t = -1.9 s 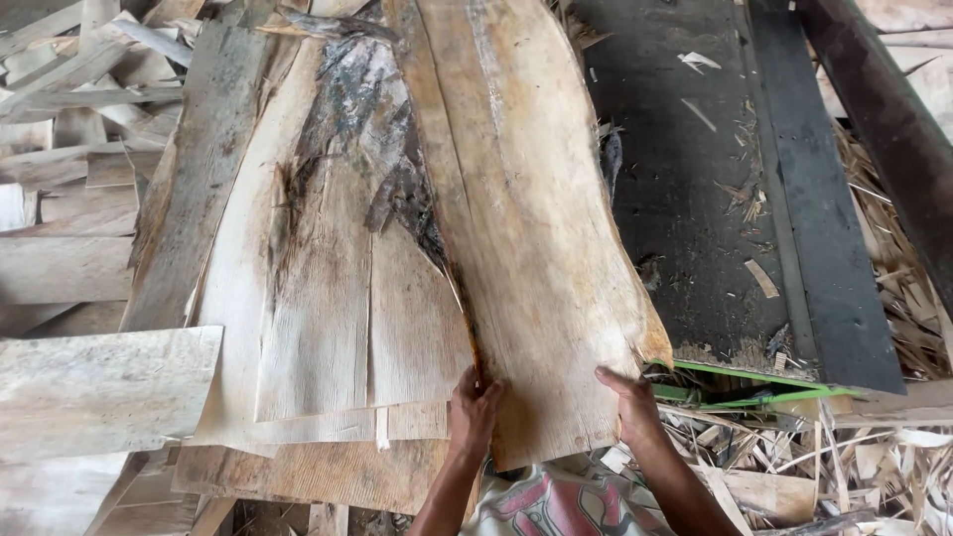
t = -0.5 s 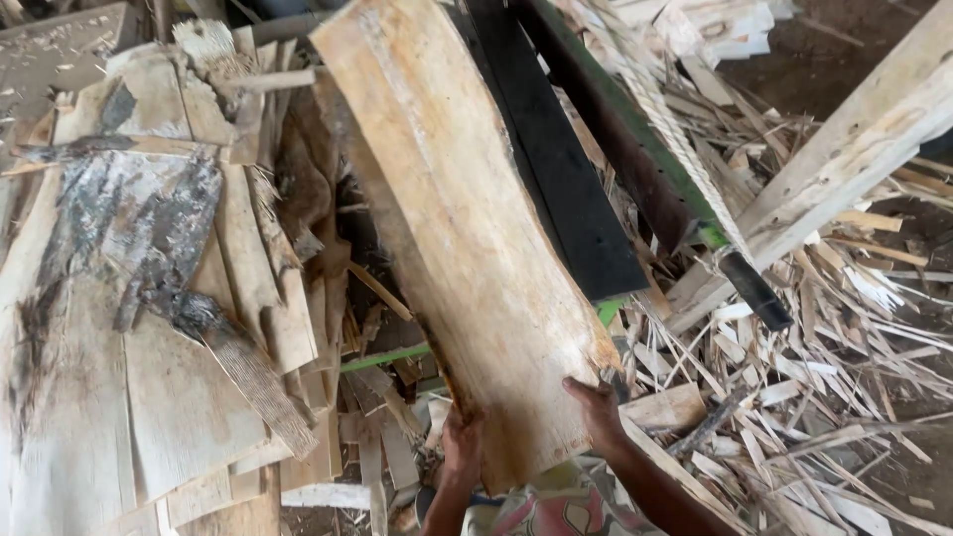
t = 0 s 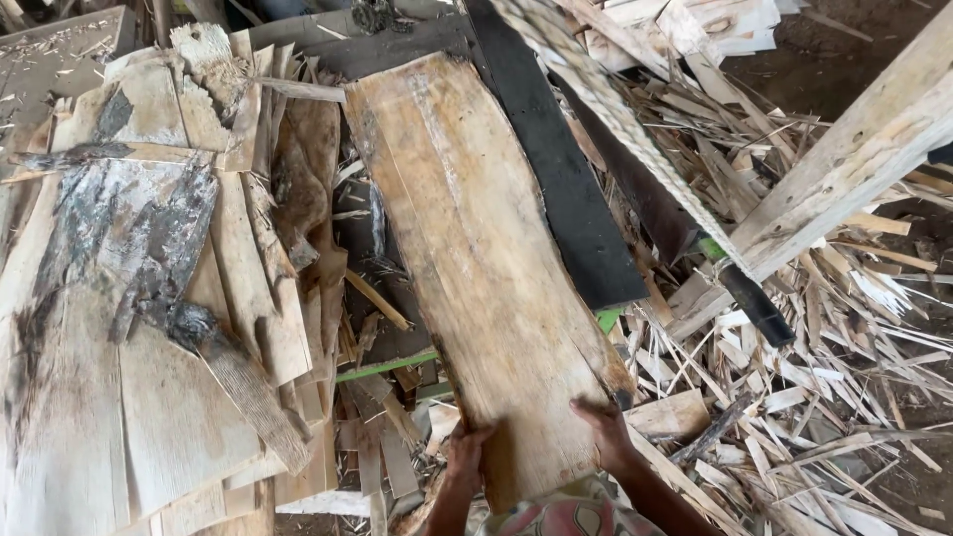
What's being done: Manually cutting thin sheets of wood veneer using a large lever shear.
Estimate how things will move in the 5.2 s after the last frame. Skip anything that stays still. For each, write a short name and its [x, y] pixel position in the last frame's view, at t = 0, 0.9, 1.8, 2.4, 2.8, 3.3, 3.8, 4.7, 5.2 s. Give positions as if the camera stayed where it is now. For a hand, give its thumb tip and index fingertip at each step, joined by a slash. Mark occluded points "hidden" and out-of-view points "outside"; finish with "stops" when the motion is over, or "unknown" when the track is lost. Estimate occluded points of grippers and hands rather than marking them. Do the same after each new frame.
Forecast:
long pale wood veneer sheet: [484, 275] [563, 208] [542, 219] [550, 220] [546, 212] [550, 221] [551, 230] [547, 230] [546, 255]
green shear lever blade with black handle: [648, 179] [648, 179] [654, 135] [652, 131] [653, 125] [648, 140] [631, 180] [677, 142] [644, 132]
left hand: [496, 421]/[489, 411] [569, 373]/[560, 370] [571, 378]/[561, 363] [557, 350]/[555, 337] [543, 316]/[522, 316] [549, 313]/[528, 309] [548, 316]/[532, 309] [553, 333]/[546, 338] [535, 370]/[546, 372]
right hand: [576, 409]/[571, 406] [664, 364]/[650, 351] [759, 265]/[728, 273] [729, 276]/[721, 246] [734, 264]/[723, 244] [717, 272]/[715, 257] [684, 322]/[686, 308] [725, 288]/[721, 268] [658, 291]/[652, 299]

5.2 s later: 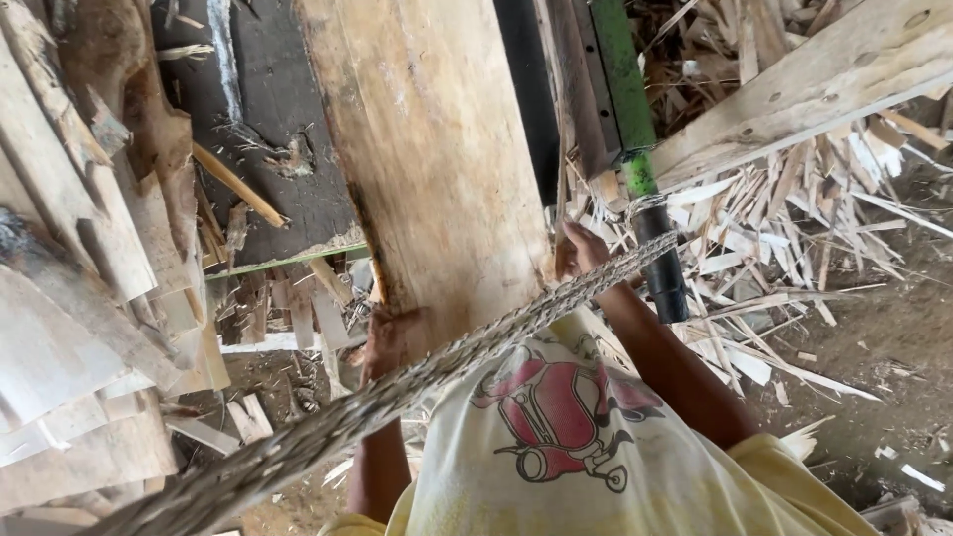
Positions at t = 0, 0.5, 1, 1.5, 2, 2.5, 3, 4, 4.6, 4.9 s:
long pale wood veneer sheet: [435, 164] [419, 148] [407, 127] [430, 113] [407, 101] [398, 117] [399, 124] [405, 130] [439, 131] [326, 150]
left hand: [403, 315]/[419, 314] [398, 308]/[409, 305] [409, 318]/[408, 307] [462, 279]/[457, 250] [438, 282]/[474, 272] [389, 315]/[421, 304] [402, 300]/[412, 290] [422, 307]/[417, 302] [415, 329]/[409, 326] [397, 339]/[394, 336]
right hand: [568, 224]/[564, 227] [625, 320]/[627, 299] [524, 271]/[523, 268] [508, 254]/[519, 257] [403, 286]/[389, 253] [550, 261]/[552, 245] [548, 283]/[565, 289] [567, 305]/[573, 298] [572, 320]/[570, 313] [533, 300]/[523, 289]

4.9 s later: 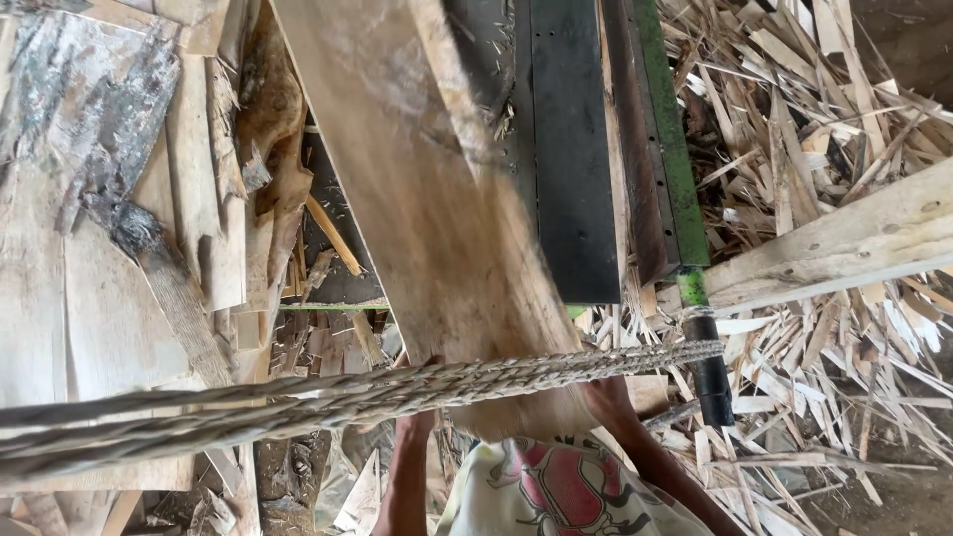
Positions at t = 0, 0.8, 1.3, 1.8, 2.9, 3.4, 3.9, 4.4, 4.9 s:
long pale wood veneer sheet: [439, 201] [420, 206] [424, 198] [478, 199] [547, 216] [557, 207] stops
green shear lever blade with black handle: [667, 156] [667, 156] [667, 156] [667, 156] [667, 156] [683, 179] [668, 165] [654, 168] [644, 172]
left hand: [451, 380]/[447, 377] [428, 391]/[429, 380] [448, 368]/[446, 362] [457, 357]/[457, 351] [491, 342]/[495, 331] [491, 331]/[502, 314] [472, 344]/[493, 338] [501, 355]/[497, 320] [522, 322]/[500, 294]
right hand: [589, 373]/[582, 361] [583, 382]/[592, 394] [578, 395]/[589, 401] [587, 394]/[597, 404] [634, 377]/[650, 365] [700, 361]/[700, 316] [685, 363]/[694, 315] [675, 367]/[688, 320] [663, 368]/[672, 328]

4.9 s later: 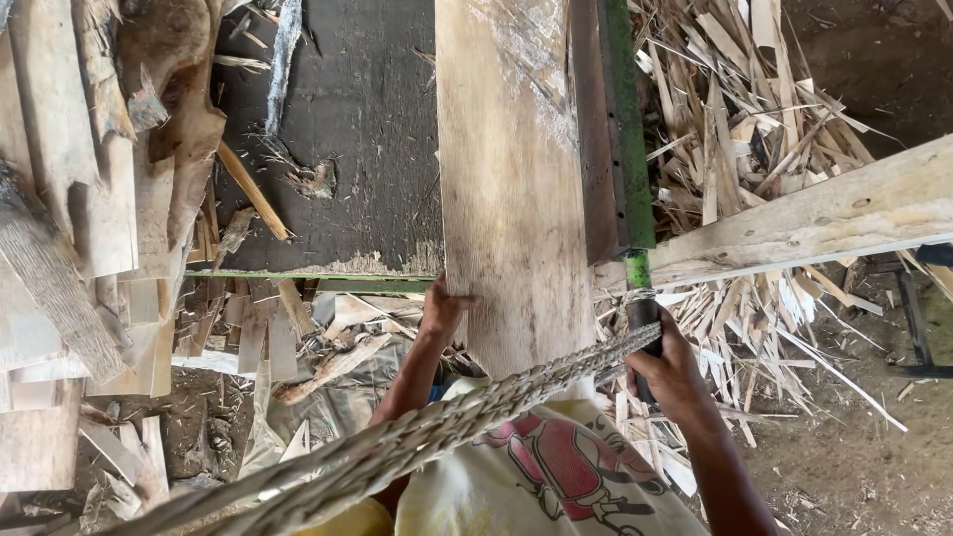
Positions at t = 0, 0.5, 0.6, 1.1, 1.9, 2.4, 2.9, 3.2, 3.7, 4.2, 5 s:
long pale wood veneer sheet: [512, 179] [515, 181] [516, 180] [518, 144] [477, 181] [469, 209] [471, 212] [477, 218] [471, 218] [459, 222] [446, 197]
green shear lever blade with black handle: [622, 149] [606, 151] [615, 150] [611, 156] [634, 183] [656, 204] [659, 188] stops
left hand: [480, 299]/[455, 269] [480, 287]/[461, 260] [483, 281]/[461, 250] [478, 192]/[469, 176] [455, 262]/[451, 264] [456, 290]/[441, 269] [462, 308]/[450, 284] [456, 313]/[448, 289] [456, 304]/[437, 286] [436, 320]/[426, 314] [426, 325]/[419, 316]
right hand: [626, 352]/[635, 309] [607, 346]/[626, 314] [610, 347]/[628, 314] [607, 338]/[623, 312] [622, 345]/[640, 311] [674, 334]/[654, 311] [555, 282]/[554, 298] [572, 288]/[578, 293] [564, 290]/[576, 277] [580, 253]/[582, 256] [597, 297]/[596, 286]

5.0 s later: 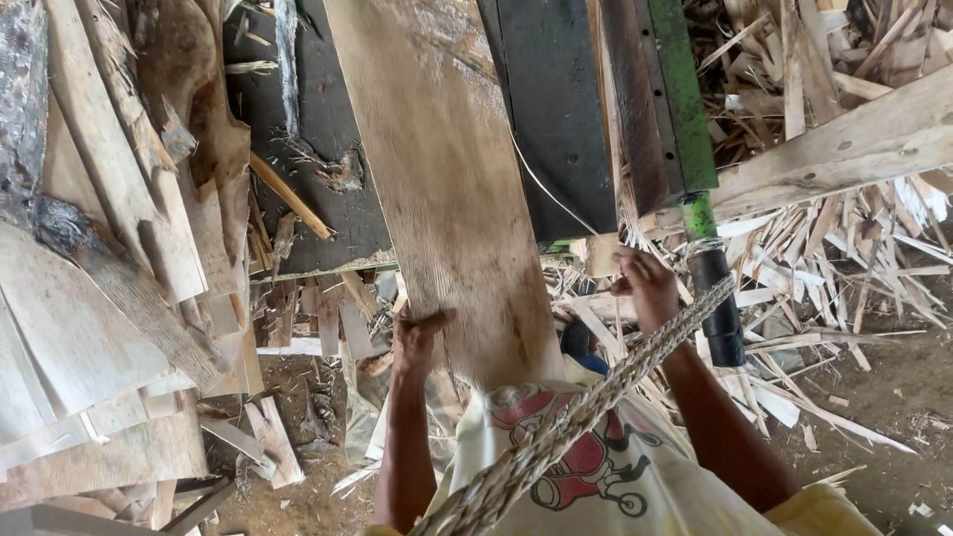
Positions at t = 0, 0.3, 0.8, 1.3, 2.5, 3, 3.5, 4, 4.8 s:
long pale wood veneer sheet: [450, 179] [457, 167] [484, 161] [499, 162] [480, 180] [479, 178] [476, 272] [496, 215] [310, 172]
green shear lever blade with black handle: [676, 119] [676, 119] [639, 117] [626, 120] [643, 152] [613, 252] [613, 252] [613, 252] [625, 160]
left hand: [448, 312]/[442, 304] [457, 297]/[452, 288] [486, 294]/[475, 274] [488, 274]/[485, 262] [462, 279]/[472, 277] [457, 282]/[466, 270] [405, 245]/[429, 230] [438, 174]/[440, 172] [408, 194]/[410, 191]
right hand: [626, 260]/[625, 247] [646, 255]/[643, 242] [698, 296]/[678, 233] [641, 305]/[665, 262] [641, 294]/[658, 270] [573, 383]/[569, 359] [565, 353]/[553, 326] [602, 343]/[603, 343] [645, 293]/[656, 278]

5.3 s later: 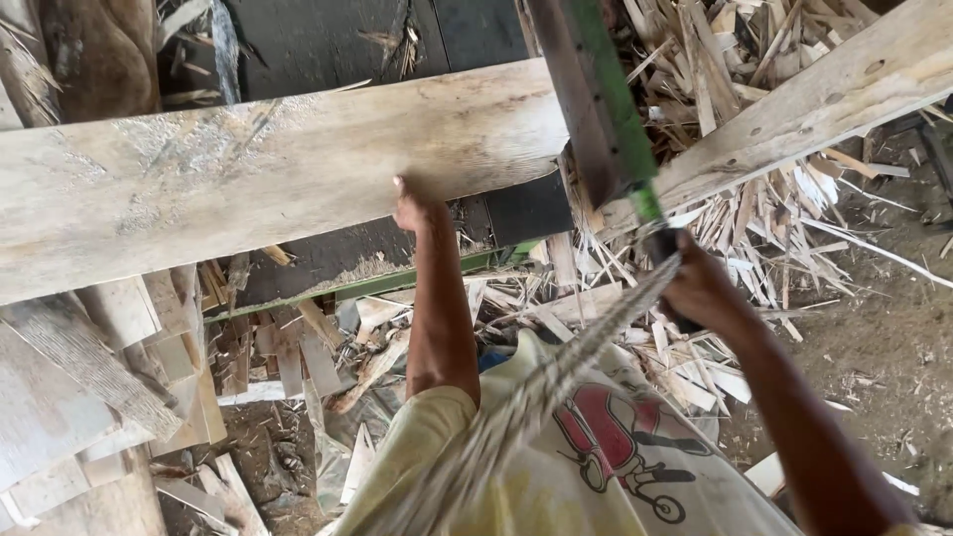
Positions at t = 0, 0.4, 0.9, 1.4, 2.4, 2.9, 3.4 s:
long pale wood veneer sheet: [268, 171] [274, 175] [219, 189] [307, 286] hidden hidden hidden
green shear lever blade with black handle: [608, 112] [592, 118] [580, 113] [567, 152] stops
left hand: [399, 206]/[393, 204] [391, 198]/[389, 183] [361, 204]/[368, 204] [384, 329]/[385, 319] [394, 421]/[394, 400] [483, 352]/[485, 330] [497, 249]/[481, 231]
right hand: [646, 257]/[654, 249] [628, 273]/[640, 258] [620, 279]/[615, 261] [553, 265]/[561, 250] [363, 401]/[364, 368] [529, 346]/[525, 340] [579, 320]/[580, 313]

